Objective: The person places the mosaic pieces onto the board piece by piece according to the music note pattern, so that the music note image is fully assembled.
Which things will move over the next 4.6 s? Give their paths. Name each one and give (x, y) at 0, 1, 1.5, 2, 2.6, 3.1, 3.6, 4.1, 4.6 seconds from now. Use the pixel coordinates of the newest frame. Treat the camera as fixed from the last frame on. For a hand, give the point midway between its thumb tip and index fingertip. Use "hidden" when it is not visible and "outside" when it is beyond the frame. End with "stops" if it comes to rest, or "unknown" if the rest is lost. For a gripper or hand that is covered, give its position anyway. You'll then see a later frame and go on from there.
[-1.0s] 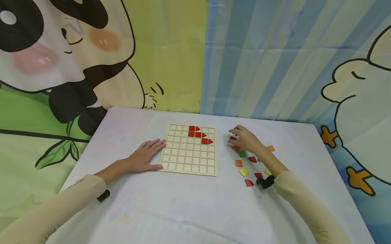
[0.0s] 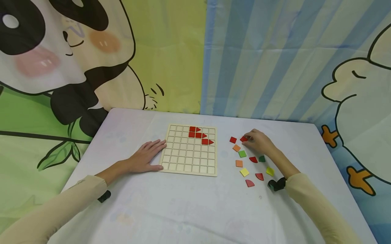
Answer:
red square tile: (244, 139) (235, 136) (224, 136) (199, 140) stops
right hand: (242, 141) (234, 139) (222, 139) (197, 142) (195, 142) (194, 144) (216, 149) (242, 158) (256, 160)

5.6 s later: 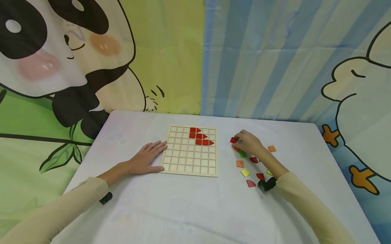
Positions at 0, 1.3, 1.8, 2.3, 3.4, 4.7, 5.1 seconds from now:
red square tile: (234, 140) (194, 140) stops
orange square tile: (236, 148) (236, 148) (236, 148) (236, 148) (236, 148) (225, 146) (196, 148)
right hand: (232, 142) (190, 144) (187, 142) (188, 143) (250, 161) (222, 149) (194, 149)

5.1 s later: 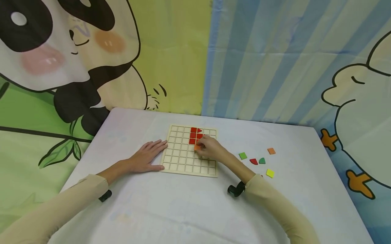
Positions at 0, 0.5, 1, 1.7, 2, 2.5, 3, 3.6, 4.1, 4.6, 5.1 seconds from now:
green square tile: (243, 156) (243, 156) (243, 156) (243, 156) (243, 156) (243, 156) (243, 156) (240, 152) (204, 152) (191, 154) (190, 154)
right hand: (195, 149) (189, 148) (188, 148) (194, 149) (226, 152) (241, 157) (241, 158) (236, 155) (201, 154) (187, 156) (187, 158)

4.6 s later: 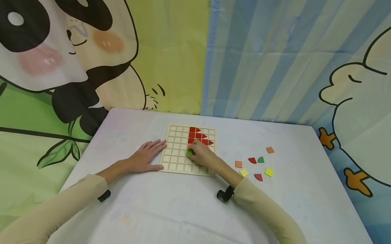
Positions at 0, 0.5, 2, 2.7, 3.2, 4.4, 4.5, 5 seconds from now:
orange square tile: (238, 164) (238, 164) (238, 163) (235, 161) (193, 159) (187, 160) stops
right hand: (186, 155) (186, 158) (236, 166) (231, 163) (192, 161) (185, 163) (185, 164) (191, 162)

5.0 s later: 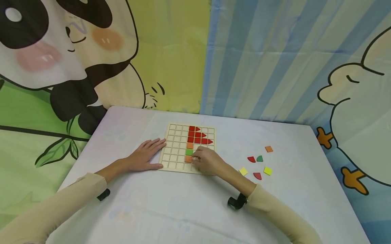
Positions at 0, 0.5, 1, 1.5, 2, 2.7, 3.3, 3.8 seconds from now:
red quarter-circle tile: (257, 176) (257, 176) (257, 176) (257, 175) (258, 173) (257, 173) (236, 163) (194, 164)
right hand: (191, 161) (249, 157) (259, 175) (256, 174) (255, 175) (254, 176) (232, 166) (190, 168)

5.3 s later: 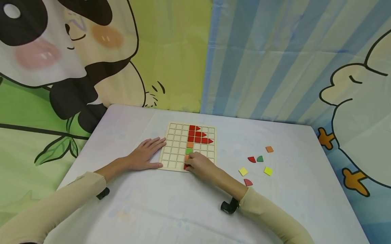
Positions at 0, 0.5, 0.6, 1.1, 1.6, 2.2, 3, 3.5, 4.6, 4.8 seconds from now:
bright yellow square tile: (268, 171) (268, 171) (268, 171) hidden hidden (269, 169) (254, 156) (205, 153) (179, 164) (179, 164)
right hand: (184, 169) (194, 166) (204, 164) (245, 160) (262, 165) (268, 173) (253, 159) (204, 156) (177, 167) (177, 167)

